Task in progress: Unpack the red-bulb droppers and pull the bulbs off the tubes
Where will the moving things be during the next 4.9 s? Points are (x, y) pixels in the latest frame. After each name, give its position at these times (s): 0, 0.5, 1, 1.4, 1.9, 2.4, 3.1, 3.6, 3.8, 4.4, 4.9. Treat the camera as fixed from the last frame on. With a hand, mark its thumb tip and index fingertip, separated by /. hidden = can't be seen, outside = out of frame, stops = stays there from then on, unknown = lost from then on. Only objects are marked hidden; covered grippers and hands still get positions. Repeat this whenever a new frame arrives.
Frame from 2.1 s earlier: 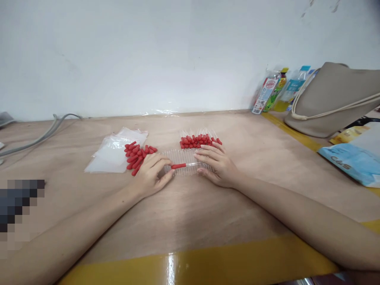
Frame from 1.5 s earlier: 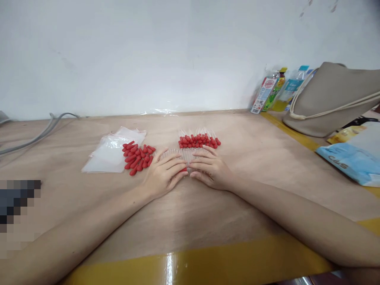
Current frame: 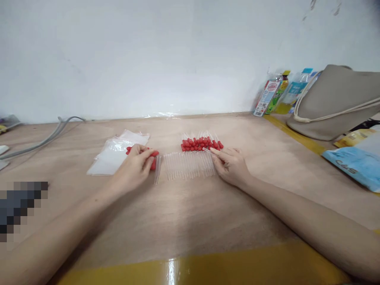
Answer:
red rubber bulb: (155, 154) (137, 155) hidden hidden hidden hidden hidden hidden hidden hidden hidden
clear dropper tube: (208, 152) (211, 161) hidden hidden hidden hidden hidden hidden hidden hidden hidden
red rubber bulb: hidden hidden hidden (186, 143) (173, 141) (175, 165) (184, 171) (184, 175) (184, 176) (160, 157) (137, 154)
clear dropper tube: hidden hidden hidden hidden (180, 133) (194, 162) (191, 170) (191, 174) (191, 175) (205, 152) (208, 160)
left hand: (155, 156)/(159, 156) (147, 164)/(141, 162) (170, 152)/(164, 154) (193, 146)/(183, 146) (174, 142)/(170, 145) (171, 168)/(170, 166) (185, 173)/(189, 169) (184, 176)/(187, 174) (184, 177)/(187, 176) (159, 162)/(164, 153) (145, 155)/(141, 154)
right hand: (215, 157)/(210, 151) (211, 160)/(207, 159) (200, 171)/(203, 161) (204, 164)/(204, 159) (206, 161)/(205, 154) (202, 169)/(201, 148) (191, 173)/(188, 168) (195, 177)/(189, 173) (196, 178)/(189, 175) (212, 157)/(206, 150) (209, 158)/(205, 156)

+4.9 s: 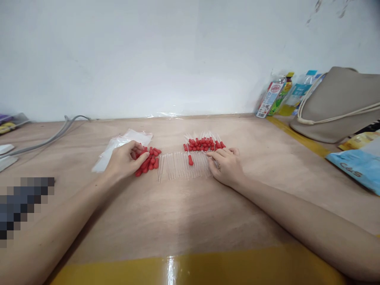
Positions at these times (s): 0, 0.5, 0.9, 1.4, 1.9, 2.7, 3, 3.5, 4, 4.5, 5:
red rubber bulb: (191, 161) (191, 161) (189, 159) (172, 164) (182, 170) (186, 171) (186, 173) (185, 173) (162, 149) (141, 150) hidden
clear dropper tube: (189, 149) (189, 149) (189, 151) (190, 154) (196, 169) (192, 171) (192, 172) (194, 173) (208, 152) (210, 158) hidden
left hand: (148, 154)/(144, 152) (169, 159)/(162, 160) (197, 160)/(186, 163) (172, 166)/(168, 166) (180, 172)/(177, 169) (186, 173)/(190, 171) (186, 175)/(190, 173) (185, 176)/(187, 175) (162, 153)/(166, 150) (150, 153)/(145, 152) (157, 150)/(151, 152)
right hand: (211, 158)/(207, 156) (200, 168)/(202, 157) (204, 161)/(204, 155) (204, 165)/(206, 143) (198, 172)/(195, 165) (196, 174)/(190, 172) (197, 176)/(191, 173) (200, 175)/(194, 174) (213, 157)/(208, 153) (210, 157)/(207, 155) (200, 167)/(203, 156)

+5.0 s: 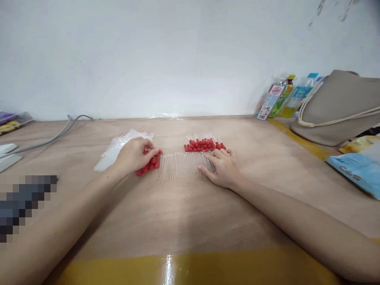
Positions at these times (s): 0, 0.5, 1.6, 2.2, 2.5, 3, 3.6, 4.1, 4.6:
red rubber bulb: hidden (190, 142) (179, 163) (183, 167) (185, 169) (186, 173) (160, 153) (139, 149) hidden
clear dropper tube: hidden hidden (194, 161) (193, 166) (193, 169) (192, 172) (208, 157) (215, 158) hidden
left hand: (158, 150)/(152, 152) (199, 143)/(189, 146) (176, 165)/(176, 162) (186, 169)/(187, 166) (189, 172)/(190, 168) (186, 174)/(189, 173) (161, 156)/(163, 154) (147, 151)/(142, 149) (165, 145)/(161, 146)
right hand: (200, 167)/(203, 156) (204, 161)/(205, 157) (198, 167)/(196, 157) (196, 168)/(194, 168) (195, 171)/(190, 170) (196, 174)/(192, 175) (212, 160)/(209, 156) (216, 157)/(212, 155) (204, 165)/(207, 159)

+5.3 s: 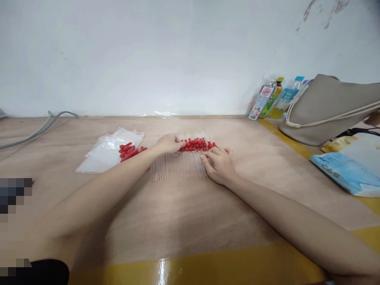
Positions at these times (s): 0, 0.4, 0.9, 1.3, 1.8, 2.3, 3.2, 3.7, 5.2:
red rubber bulb: (181, 142) (172, 145) (172, 167) (173, 170) (179, 171) (178, 176) (136, 146) hidden hidden
clear dropper tube: hidden (184, 133) (188, 165) (187, 170) (186, 171) (185, 175) (210, 155) hidden hidden
left hand: (187, 143)/(180, 150) (169, 148)/(166, 150) (167, 169)/(165, 166) (177, 174)/(179, 162) (180, 174)/(182, 171) (177, 177)/(178, 177) (138, 145)/(143, 145) (151, 154)/(151, 154) unknown
right hand: (203, 156)/(201, 158) (205, 154)/(206, 143) (193, 171)/(192, 162) (189, 171)/(188, 169) (187, 173)/(185, 174) (190, 177)/(185, 178) (211, 158)/(207, 152) (204, 161)/(202, 157) (207, 155)/(205, 157)

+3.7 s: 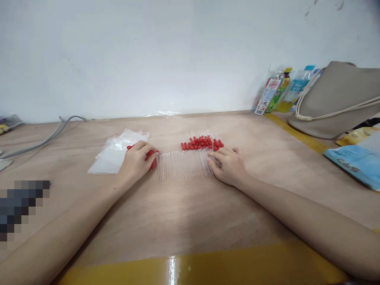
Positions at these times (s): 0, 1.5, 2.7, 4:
red rubber bulb: hidden hidden (181, 173) (166, 170)
clear dropper tube: hidden hidden (187, 172) (196, 162)
right hand: (210, 159)/(208, 155) (213, 153)/(212, 154) (190, 173)/(185, 172) (204, 164)/(199, 161)

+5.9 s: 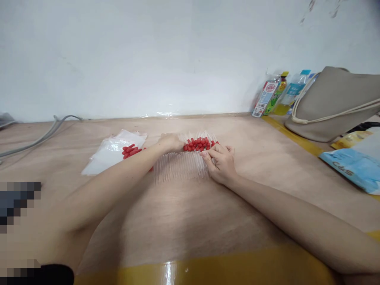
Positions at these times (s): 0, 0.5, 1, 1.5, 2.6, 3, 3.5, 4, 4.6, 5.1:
red rubber bulb: hidden (176, 140) (153, 151) (177, 168) (179, 178) (159, 158) (137, 148) (132, 147) hidden hidden
clear dropper tube: hidden (176, 128) (168, 142) (190, 167) (188, 178) (198, 158) (201, 161) hidden hidden hidden
clear dropper with red bulb: hidden (181, 145) (181, 145) (181, 145) (181, 145) (181, 145) (181, 145) (181, 145) (182, 146) (175, 133)
left hand: (187, 144)/(180, 147) (175, 137)/(174, 143) (154, 153)/(154, 145) (178, 170)/(180, 167) (181, 179)/(180, 176) (158, 160)/(163, 156) (139, 151)/(133, 150) (134, 149)/(129, 150) (186, 146)/(177, 149) (176, 139)/(172, 142)
right hand: (204, 153)/(204, 160) (205, 153)/(205, 159) (203, 156)/(200, 153) (191, 167)/(189, 155) (191, 178)/(190, 176) (202, 159)/(200, 157) (203, 160)/(199, 158) (191, 174)/(195, 164) (201, 159)/(202, 162) (203, 156)/(200, 154)

